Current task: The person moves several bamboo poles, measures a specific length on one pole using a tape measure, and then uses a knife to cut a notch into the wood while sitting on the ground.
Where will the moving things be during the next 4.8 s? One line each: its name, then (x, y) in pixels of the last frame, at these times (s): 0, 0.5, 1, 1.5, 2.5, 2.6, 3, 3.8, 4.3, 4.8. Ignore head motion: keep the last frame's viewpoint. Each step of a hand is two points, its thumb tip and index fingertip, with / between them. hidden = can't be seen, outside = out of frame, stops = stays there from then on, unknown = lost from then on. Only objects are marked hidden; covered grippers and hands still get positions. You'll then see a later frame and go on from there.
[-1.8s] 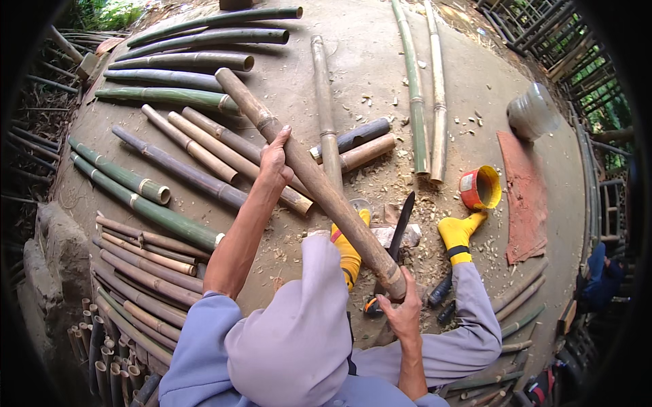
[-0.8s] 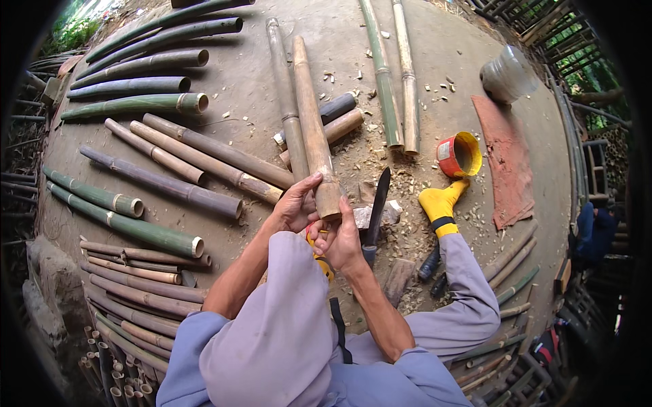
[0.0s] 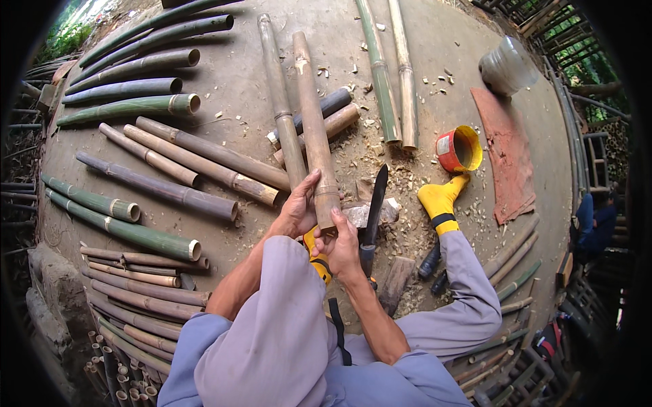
brown bamboo pole: (315, 132) (321, 131) (322, 157) (244, 173) (268, 261) (271, 263) (265, 257) (251, 255) (254, 256) (240, 258)
machete with dark blade and gray handle: (374, 217) (374, 217) (374, 217) (369, 215) (332, 214) (364, 205) (359, 198) (355, 199) (365, 206) (354, 200)
left hand: (314, 169)/(335, 182) (320, 166)/(340, 176) (303, 122)/(316, 128) (219, 155)/(219, 137) (260, 277)/(237, 239) (263, 279)/(241, 244) (248, 268)/(224, 236) (254, 263)/(228, 222) (258, 267)/(234, 227) (258, 268)/(232, 235)
right hand: (337, 209)/(323, 215) (352, 204)/(325, 213) (369, 268)/(377, 252) (358, 246)/(378, 239) (338, 265)/(356, 255) (352, 253)/(367, 249) (350, 250)/(364, 248) (347, 247)/(362, 241) (351, 245)/(366, 242) (346, 250)/(362, 245)

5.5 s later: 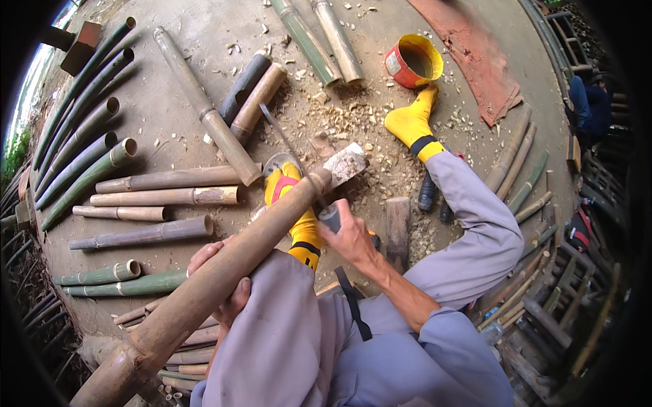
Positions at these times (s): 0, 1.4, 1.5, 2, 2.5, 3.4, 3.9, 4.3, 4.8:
brown bamboo pole: (216, 280) (203, 279) (202, 279) (148, 136) (176, 136) (168, 112) stops
gray-tan bamboo pole: (203, 105) (203, 105) (203, 105) (203, 105) (203, 105) (209, 125) (271, 163) (316, 162) (255, 199)
machete with dark blade and gray handle: (301, 165) (286, 158) (282, 168) (349, 137) (329, 146) (319, 180) (277, 230) stops
left hand: (244, 280)/(202, 248) (230, 268)/(203, 257) (227, 267)/(203, 256) (135, 132)/(139, 127) (181, 120)/(171, 120) (251, 159)/(246, 145) (265, 155)/(276, 152) (304, 167)/(314, 155) (255, 194)/(263, 185)
right hand: (318, 221)/(332, 208) (319, 216)/(332, 205) (317, 216)/(331, 205) (353, 194)/(364, 190) (349, 201)/(362, 197) (352, 205)/(369, 187) (381, 269)/(375, 236) (508, 220)/(510, 191) (384, 217)/(392, 189)

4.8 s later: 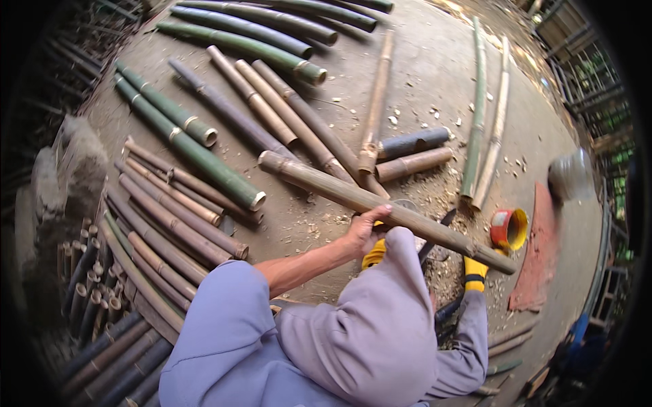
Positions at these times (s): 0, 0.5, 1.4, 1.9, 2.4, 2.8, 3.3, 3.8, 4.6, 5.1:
gray-tan bamboo pole: (385, 211) (387, 220) (408, 226) (400, 186) (367, 64) (394, 86) (414, 173) (393, 175) (398, 188) (385, 181)
machete with dark blade and gray handle: (428, 247) (428, 247) (428, 247) (428, 247) (421, 248) (443, 240) (436, 135) (413, 163) hidden (376, 169)
left hand: (385, 208)/(387, 208) (401, 221)/(401, 224) (359, 207)/(377, 174) (245, 114)/(268, 92) (285, 46)/(267, 9) (332, 107)/(313, 42) (349, 206)/(355, 145) (341, 196)/(323, 137) (337, 215)/(330, 156) (338, 209)/(332, 157)
right hand: (415, 299)/(435, 286) (420, 284)/(432, 274) (489, 304)/(486, 285) (469, 260)/(462, 248) (390, 282)/(406, 276) (402, 275)/(417, 274) (376, 263)/(421, 231) (390, 254)/(415, 240) (404, 323)/(458, 287) (385, 278)/(418, 250)

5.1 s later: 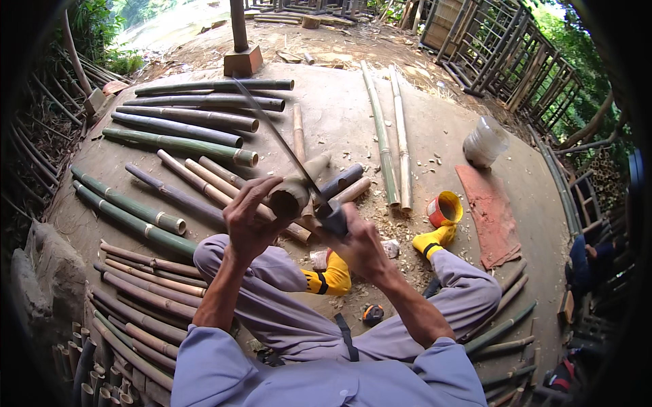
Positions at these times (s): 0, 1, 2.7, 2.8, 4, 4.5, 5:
gray-tan bamboo pole: (306, 177) (303, 192) (280, 179) (280, 174) (274, 128) hidden hidden
machete with dark blade and gray handle: (292, 158) (318, 185) (346, 158) (376, 150) (489, 314) (475, 310) (458, 305)
left hand: (292, 210)/(281, 179) (300, 243)/(294, 222) (262, 219)/(235, 200) (253, 211)/(225, 193) (209, 87)/(225, 76) unknown
right hand: (330, 234)/(343, 215) (321, 256)/(331, 245) (340, 248)/(351, 229) (358, 249)/(369, 230) (466, 337)/(475, 338) (443, 330)/(452, 335) (427, 329)/(442, 325)

